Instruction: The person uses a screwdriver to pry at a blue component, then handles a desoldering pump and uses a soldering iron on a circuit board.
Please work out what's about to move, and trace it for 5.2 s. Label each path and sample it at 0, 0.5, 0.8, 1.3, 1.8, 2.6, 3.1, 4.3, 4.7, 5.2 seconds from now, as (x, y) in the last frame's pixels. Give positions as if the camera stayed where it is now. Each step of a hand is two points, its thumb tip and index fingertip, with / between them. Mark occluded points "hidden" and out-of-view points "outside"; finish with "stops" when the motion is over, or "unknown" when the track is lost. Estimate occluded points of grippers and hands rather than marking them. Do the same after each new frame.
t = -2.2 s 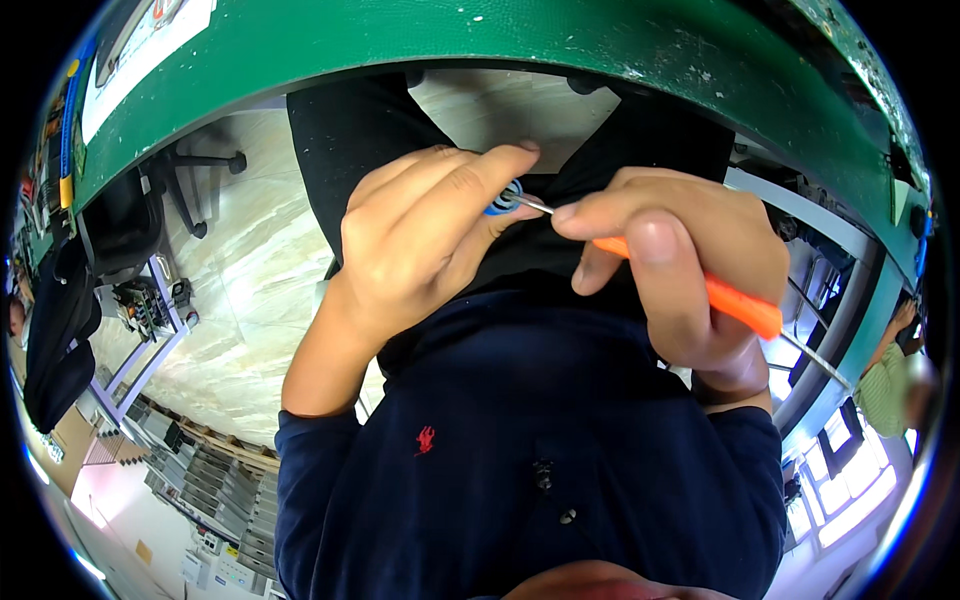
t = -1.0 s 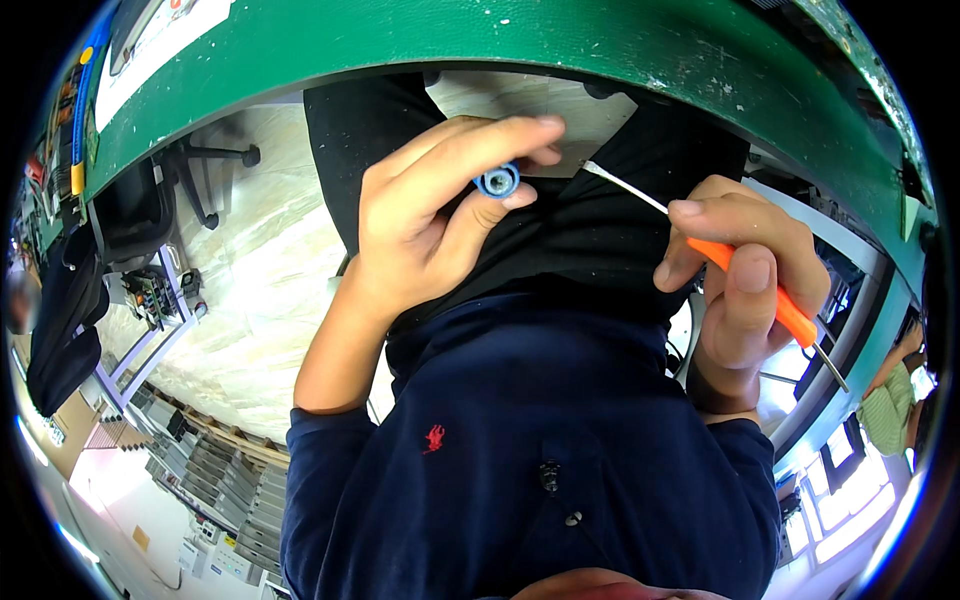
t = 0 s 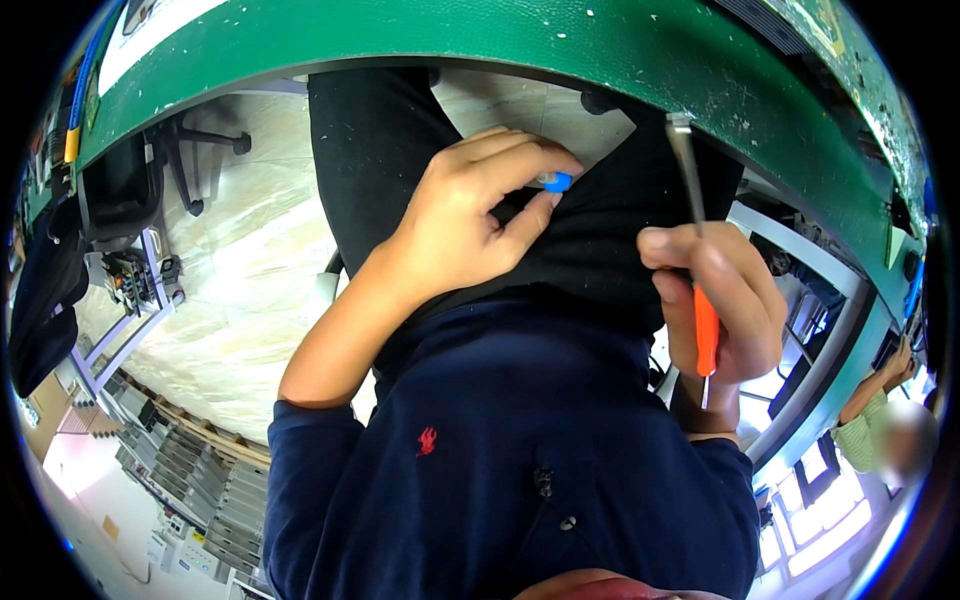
orange-handled screwdriver: (705, 307) (786, 258) (768, 247) (737, 225) (735, 233) (672, 234) (576, 168) (619, 151) (600, 146) (608, 145)
small blue nozzle with white tip: (555, 181) (570, 207) (576, 214) (578, 205) (596, 195) (588, 194) hidden (568, 134) (567, 134) hidden
left hand: (538, 195)/(568, 169) (547, 212)/(586, 189) (555, 220)/(591, 195) (573, 225)/(590, 175) (588, 212)/(595, 181) (607, 200)/(588, 199) (565, 158)/(557, 155) (592, 132)/(573, 136) (593, 132)/(577, 137) (573, 145)/(571, 139)
right hand: (663, 279)/(675, 244) (788, 277)/(881, 253) (768, 261)/(857, 255) (733, 222)/(879, 226) (763, 259)/(785, 204) (693, 257)/(681, 208) (590, 158)/(573, 172) (672, 133)/(630, 176) (689, 138)/(640, 177) (615, 117)/(595, 165)

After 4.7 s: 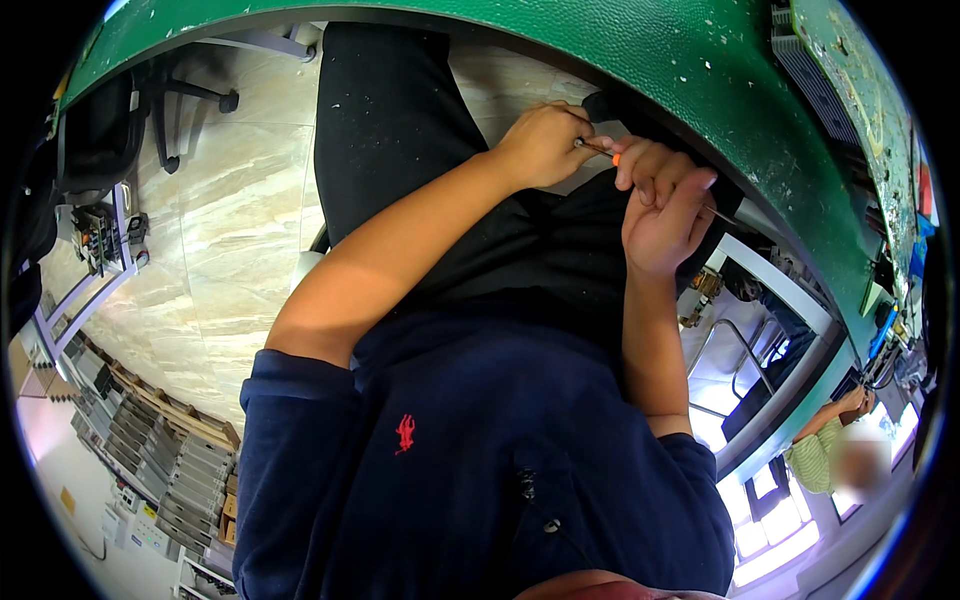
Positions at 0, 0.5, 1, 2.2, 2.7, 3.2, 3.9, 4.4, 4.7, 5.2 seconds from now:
orange-handled screwdriver: (630, 167) (634, 166) hidden (753, 341) (733, 281) (737, 292) (752, 291) (756, 292) (755, 295) (777, 286)
small blue nozzle with white tip: (579, 142) hidden hidden (541, 153) (601, 202) (616, 229) (612, 238) (632, 272) (655, 324) (613, 223)
left hand: (607, 145)/(587, 147) (583, 154)/(582, 148) (595, 168)/(591, 159) (556, 161)/(553, 156) (584, 228)/(580, 141) (543, 212)/(610, 163) (513, 214)/(630, 191) (529, 273)/(645, 240) (594, 362)/(655, 279) (606, 267)/(633, 173)
right hand: (718, 179)/(659, 203) (648, 142)/(615, 182) (601, 149)/(589, 191) (758, 392)/(701, 329) (703, 269)/(724, 246) (714, 290)/(741, 276) (734, 297)/(772, 294) (736, 298)/(775, 292) (734, 296)/(773, 295) (759, 290)/(800, 276)

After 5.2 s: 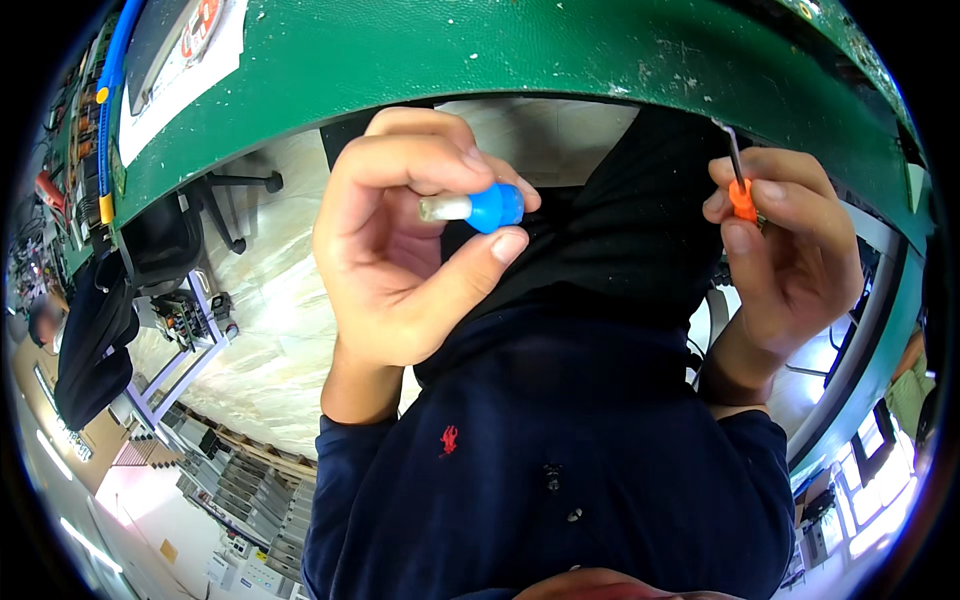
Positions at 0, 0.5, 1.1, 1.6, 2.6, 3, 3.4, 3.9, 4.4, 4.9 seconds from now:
orange-handled screwdriver: (742, 201) (787, 224) (862, 226) hidden hidden hidden hidden hidden hidden hidden
small blue nozzle with white tip: (483, 207) (468, 214) (506, 221) (456, 221) (475, 204) (486, 206) (228, 159) (71, 261) (79, 369) (97, 453)
blue desoldering pump with yellow plunger: (105, 90) (105, 90) (105, 90) (105, 90) (105, 90) (105, 90) (105, 90) (105, 90) (123, 76) hidden
left hand: (516, 245)/(459, 163) (474, 228)/(472, 202) (515, 244)/(492, 185) (489, 255)/(443, 172) (501, 233)/(469, 166) (508, 233)/(480, 171) (271, 185)/(178, 105) (71, 268)/(57, 266) (78, 392)/(61, 369) (101, 474)/(73, 446)
right hand: (732, 214)/(756, 176) (820, 225)/(816, 191) unknown

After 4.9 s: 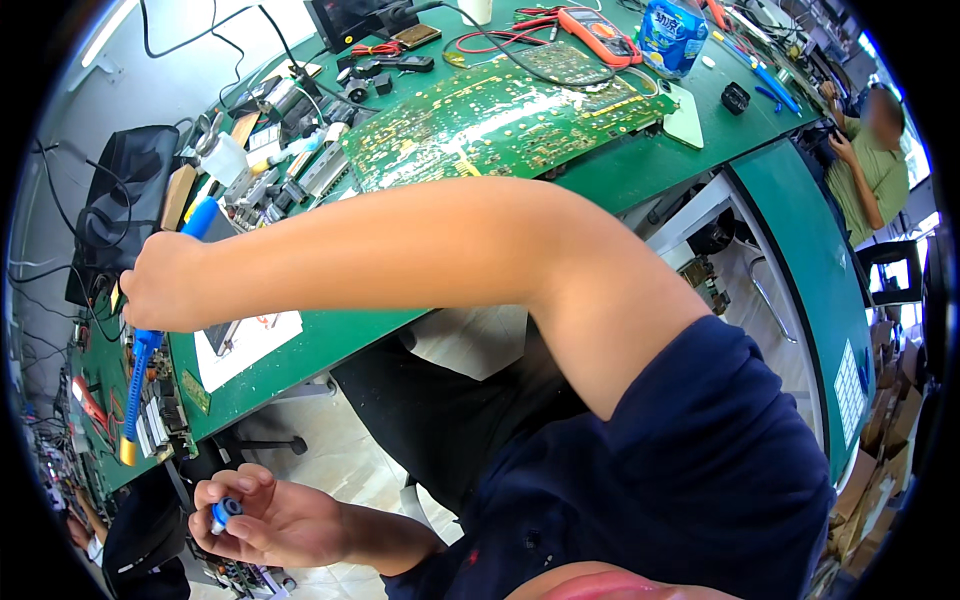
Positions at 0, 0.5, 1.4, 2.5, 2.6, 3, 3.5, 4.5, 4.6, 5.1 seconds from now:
small blue nozzle with white tip: (225, 513) (295, 491) (362, 435) (380, 398) (393, 392) (459, 379) (465, 376) (522, 353) (523, 355) (510, 387)
blue desoldering pump with yellow plunger: (153, 312) (145, 263) (575, 118) (625, 229) (623, 215) (651, 204) (612, 220) (591, 267) (590, 268) (650, 216)
left hand: (226, 522)/(198, 509) (320, 494)/(266, 499) (393, 438)/(332, 432) (398, 408)/(342, 385) (414, 400)/(359, 379) (484, 397)/(437, 368) (485, 388)/(450, 361) (527, 364)/(513, 350) (531, 369)/(516, 354) (526, 389)/(524, 374)
right hand: (170, 318)/(158, 309) (223, 334)/(217, 257) (544, 182)/(541, 110) (597, 259)/(586, 179) (623, 249)/(587, 178) (681, 194)/(622, 175) (651, 216)/(581, 185) (672, 202)/(644, 238) (670, 204)/(644, 238) (611, 232)/(611, 268)

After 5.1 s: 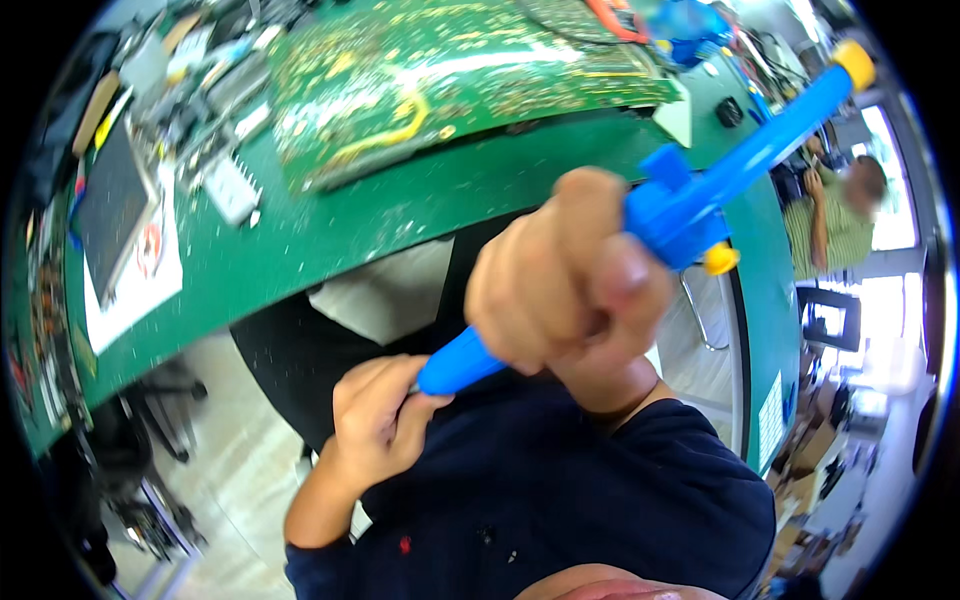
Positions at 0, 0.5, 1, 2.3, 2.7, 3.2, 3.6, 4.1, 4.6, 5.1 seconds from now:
small blue nozzle with white tip: (422, 384) hidden hidden hidden hidden (295, 468) (312, 447) (221, 429) (142, 403) (343, 374)
blue desoldering pump with yellow plunger: (660, 225) (516, 272) (362, 319) (307, 339) (462, 298) (508, 335) (521, 327) (534, 323) (466, 351) (434, 370)
pale green smartphone: (675, 114) (675, 114) (675, 114) (715, 95) (703, 94) stops
left hand: (441, 387)/(441, 371) (458, 406)/(427, 335) (416, 409)/(396, 340) (370, 416)/(347, 350) (406, 381)/(376, 342) (364, 502)/(339, 395) (397, 447)/(373, 389) (403, 428)/(389, 378) (412, 456)/(362, 283) (448, 370)/(431, 352)
right hand: (644, 252)/(608, 291) (518, 349)/(498, 326) (689, 118)/(698, 123) (738, 64)/(725, 68) (732, 213)/(673, 165) (624, 287)/(627, 255) (588, 324)/(600, 281) (569, 337)/(498, 268) (455, 407)/(427, 334) (589, 224)/(506, 287)

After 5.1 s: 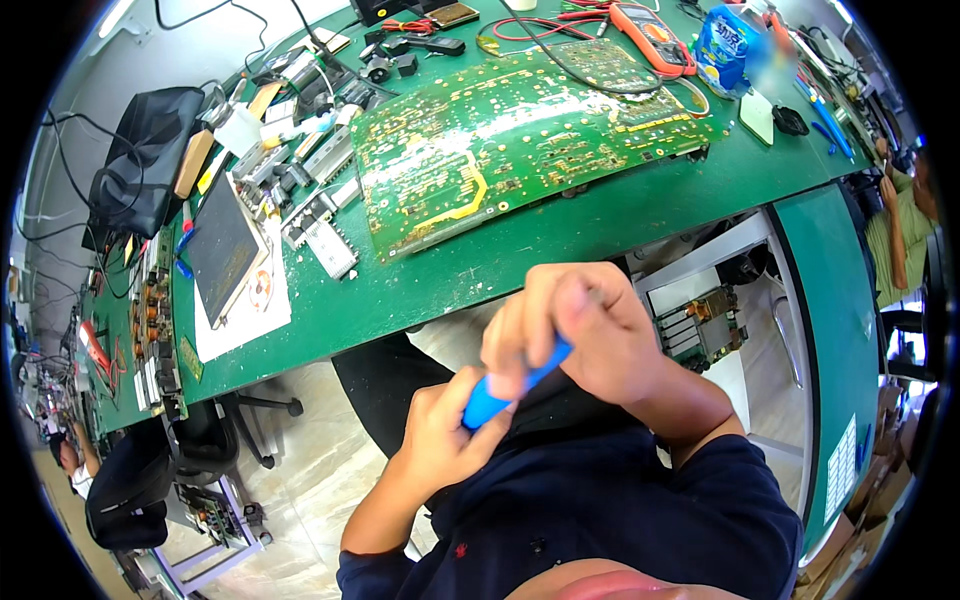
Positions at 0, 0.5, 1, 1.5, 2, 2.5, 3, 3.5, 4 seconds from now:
small blue nozzle with white tip: (408, 395) (643, 356) (617, 386) (614, 402) (601, 388) (585, 372) (186, 168) (399, 216) hidden
blue desoldering pump with yellow plunger: (487, 400) (495, 423) (474, 414) (473, 421) (449, 424) (420, 440) (198, 281) (301, 377) (383, 438)
left hand: (513, 404)/(498, 388) (553, 418)/(525, 410) (516, 403)/(513, 389) (516, 410)/(502, 403) (511, 435)/(474, 408) (486, 453)/(454, 416) (207, 253)/(191, 235) (336, 388)/(310, 302) (387, 507)/(336, 403)
right hand: (582, 291)/(532, 339) (596, 333)/(556, 413) (509, 419)/(506, 432) (509, 444)/(506, 434) (574, 353)/(497, 406) (555, 420)/(461, 397) outside/(476, 11) (383, 245)/(387, 227) (500, 380)/(486, 355)

